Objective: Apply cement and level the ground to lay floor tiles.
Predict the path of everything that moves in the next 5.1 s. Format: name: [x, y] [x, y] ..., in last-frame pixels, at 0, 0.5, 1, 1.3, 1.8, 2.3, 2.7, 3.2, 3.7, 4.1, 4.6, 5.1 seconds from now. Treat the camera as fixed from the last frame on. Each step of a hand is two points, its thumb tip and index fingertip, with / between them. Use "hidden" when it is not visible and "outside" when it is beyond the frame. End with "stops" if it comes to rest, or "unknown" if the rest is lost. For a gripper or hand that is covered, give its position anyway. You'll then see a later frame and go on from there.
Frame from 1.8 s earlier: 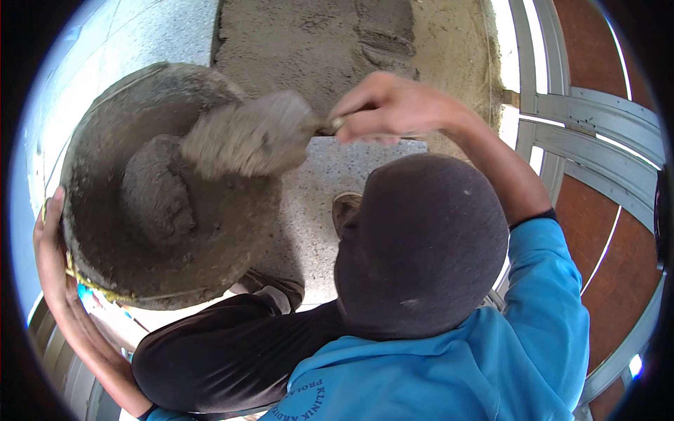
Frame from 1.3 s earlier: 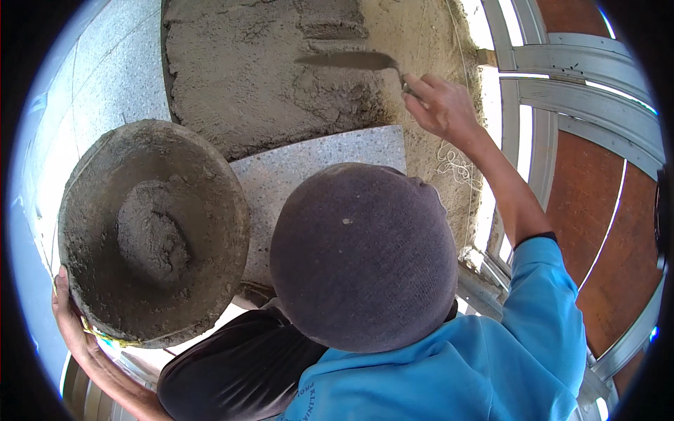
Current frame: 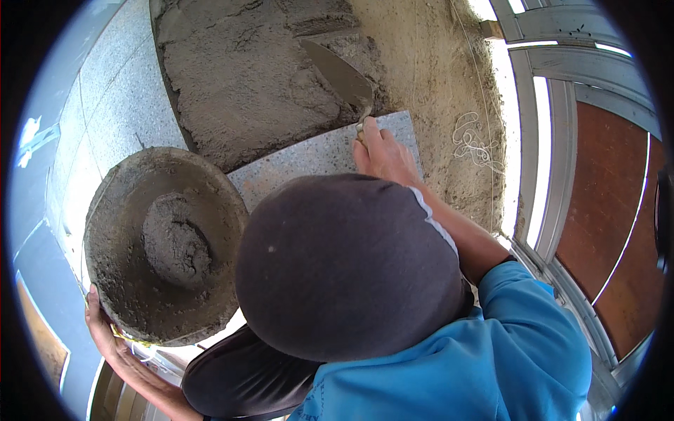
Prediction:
wooden-handled cement trowel: [348, 84] [355, 67] [358, 34] [323, 28] [364, 21] [331, 4] [201, 75] [321, 8] [365, 9] outside outside [170, 211]
left hand: [93, 288]/[103, 283] [92, 287]/[101, 281] [95, 287]/[103, 278] [90, 289]/[102, 281] [94, 288]/[103, 278] [94, 292]/[102, 279] [97, 282]/[105, 280] [99, 289]/[108, 285] [93, 284]/[102, 277] [95, 286]/[103, 278] [93, 285]/[100, 275] [95, 265]/[104, 262]
right hand: [354, 144]/[367, 127] [360, 124]/[371, 114] [359, 82]/[372, 78] [328, 75]/[343, 68] [373, 79]/[379, 70] [388, 45]/[381, 29] [285, 68]/[262, 48] [343, 65]/[352, 59] [370, 38]/[380, 38] outside outside [194, 194]/[198, 188]

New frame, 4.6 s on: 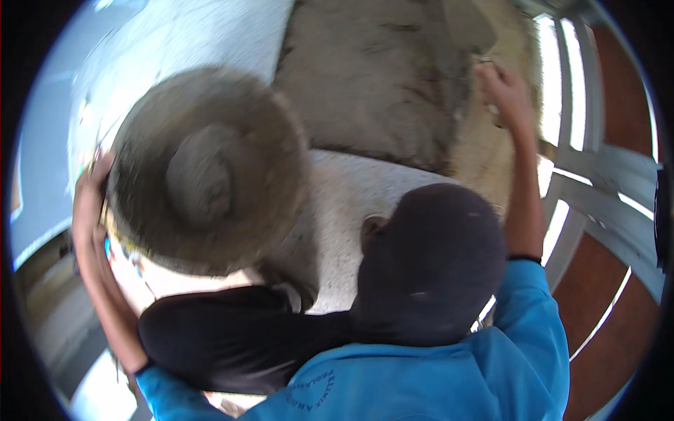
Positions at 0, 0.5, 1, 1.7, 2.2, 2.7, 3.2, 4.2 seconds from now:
cement-coated black bucket: [207, 171] [214, 173] [211, 171] [203, 170] [195, 171] [191, 169] [190, 168] [185, 167]
wooden-handled cement trowel: [472, 32] [234, 141] [251, 191] [472, 125] [483, 137] [462, 160] [475, 138] [468, 148]
left hand: [106, 153]/[116, 150] [126, 134]/[134, 139] [119, 134]/[126, 140] [104, 150]/[115, 153] [101, 154]/[112, 156] stops
right hand: [479, 69]/[480, 69] [273, 141]/[276, 139] [285, 181]/[302, 174] [492, 169]/[496, 155] [463, 179]/[465, 183] [453, 199]/[459, 199] [460, 179]/[461, 181] [486, 188]/[486, 174]

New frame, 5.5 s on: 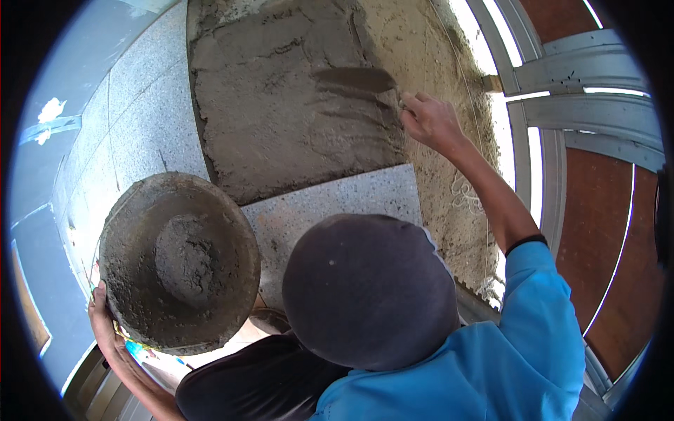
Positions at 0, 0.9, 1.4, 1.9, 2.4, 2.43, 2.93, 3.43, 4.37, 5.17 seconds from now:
cement-coated black bucket: [180, 263] [181, 264] [181, 265] [189, 260] [169, 299] [166, 307] [177, 374] [230, 400] [248, 415] [248, 415]
wooden-handled cement trowel: [363, 80] [338, 11] [282, 17] [197, 272] [226, 407] stops
left hand: [99, 281]/[109, 277] [105, 284]/[115, 285] [108, 275]/[119, 283] [121, 285]/[125, 286] [127, 337]/[129, 335] [128, 347]/[128, 343] [173, 389]/[173, 390] outside outside outside
right hand: [406, 116]/[407, 107] [368, 33]/[375, 29] [325, 31]/[336, 25] [187, 240]/[182, 238] [56, 167]/[56, 152] [55, 158]/[56, 143] [105, 215]/[102, 204] [114, 207]/[112, 200] [435, 250]/[455, 243] [90, 363]/[95, 352]

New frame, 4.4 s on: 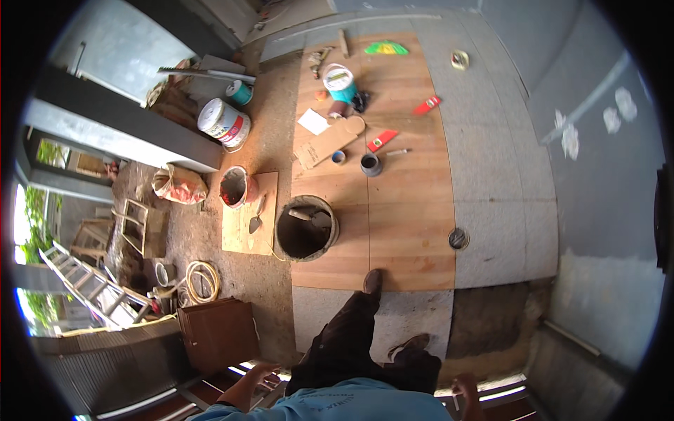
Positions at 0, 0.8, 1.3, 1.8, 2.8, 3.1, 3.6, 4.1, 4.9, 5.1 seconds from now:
long notched metal screed bar: [206, 74] [206, 74] [206, 74] [206, 74] [206, 74] [206, 74] [203, 80] [201, 60] [261, 32] [280, 49]
left hand: [281, 364]/[280, 373] [269, 278]/[276, 288] [279, 289]/[292, 300] [212, 206]/[215, 213] [194, 80]/[196, 85] [196, 81]/[198, 87] [197, 86]/[199, 91] [198, 71]/[196, 70] [247, 21]/[254, 25] [269, 24]/[275, 31]
right hand: [452, 377]/[452, 380] [470, 282]/[470, 283] [430, 119]/[434, 124] [358, 107]/[363, 108] [294, 48]/[299, 51] [268, 68]/[269, 72] [241, 74]/[241, 79] [223, 97]/[222, 102] [212, 136]/[212, 139] [205, 134]/[205, 138]

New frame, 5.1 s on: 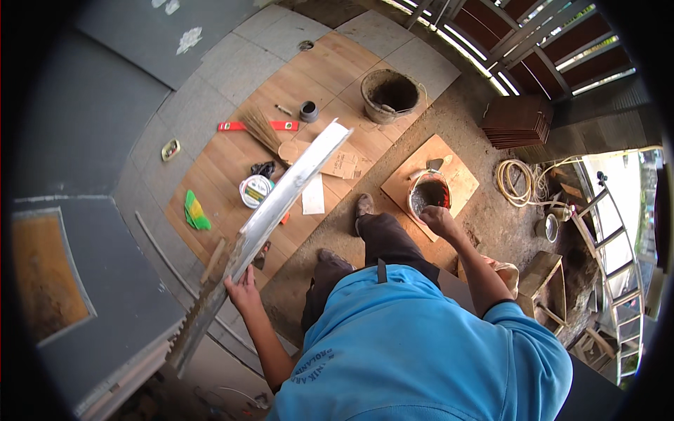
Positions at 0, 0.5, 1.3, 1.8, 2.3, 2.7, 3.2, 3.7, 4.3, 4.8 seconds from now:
long notched metal screed bar: [253, 237] [352, 100] [353, 18] outside outside [355, 11] [354, 15] [352, 17] [349, 17] [346, 17]
left hand: [224, 275]/[232, 268] [296, 102]/[308, 112] [329, 6]/[333, 20] outside outside [330, 2]/[335, 2] [331, 7]/[337, 6] [332, 10]/[338, 9] [332, 12]/[335, 11] [329, 13]/[332, 12]
right hand: [421, 218]/[423, 219] [436, 135]/[447, 100] [416, 43]/[417, 34] [409, 9]/[412, 7] [391, 10]/[393, 11] [379, 23]/[380, 24] [375, 27]/[377, 26] [374, 29]/[377, 27] [371, 29]/[374, 28] [369, 31]/[372, 30]

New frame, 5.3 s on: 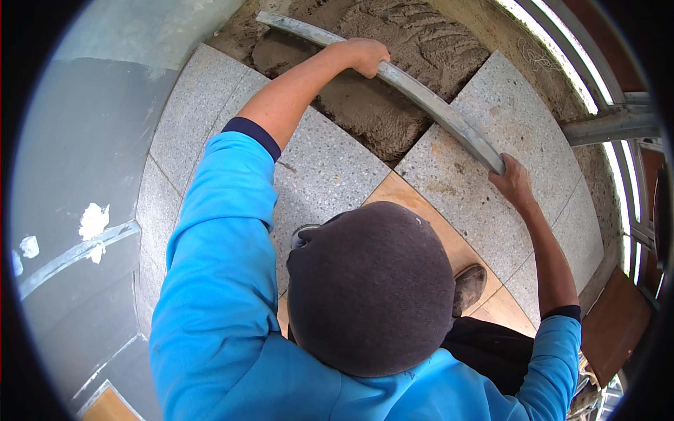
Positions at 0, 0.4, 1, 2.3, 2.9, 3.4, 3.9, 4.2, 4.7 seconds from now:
long notched metal screed bar: [423, 97] [421, 107] [410, 115] [406, 156] [404, 153] [400, 153] [406, 145] [410, 138] [414, 129]
left hand: [367, 71]/[382, 62] [360, 78]/[374, 71] [348, 88]/[363, 83] [332, 112]/[348, 106] [327, 107]/[340, 90] [320, 109]/[335, 90] [324, 101]/[343, 84] [329, 98]/[347, 81] [334, 89]/[353, 72]
right hand: [495, 173]/[501, 163] [489, 180]/[496, 171] [481, 189]/[489, 178] [467, 222]/[475, 208] [465, 217]/[472, 209] [459, 217]/[467, 207] [465, 209]/[473, 201] [474, 199]/[481, 191] [478, 192]/[485, 181]

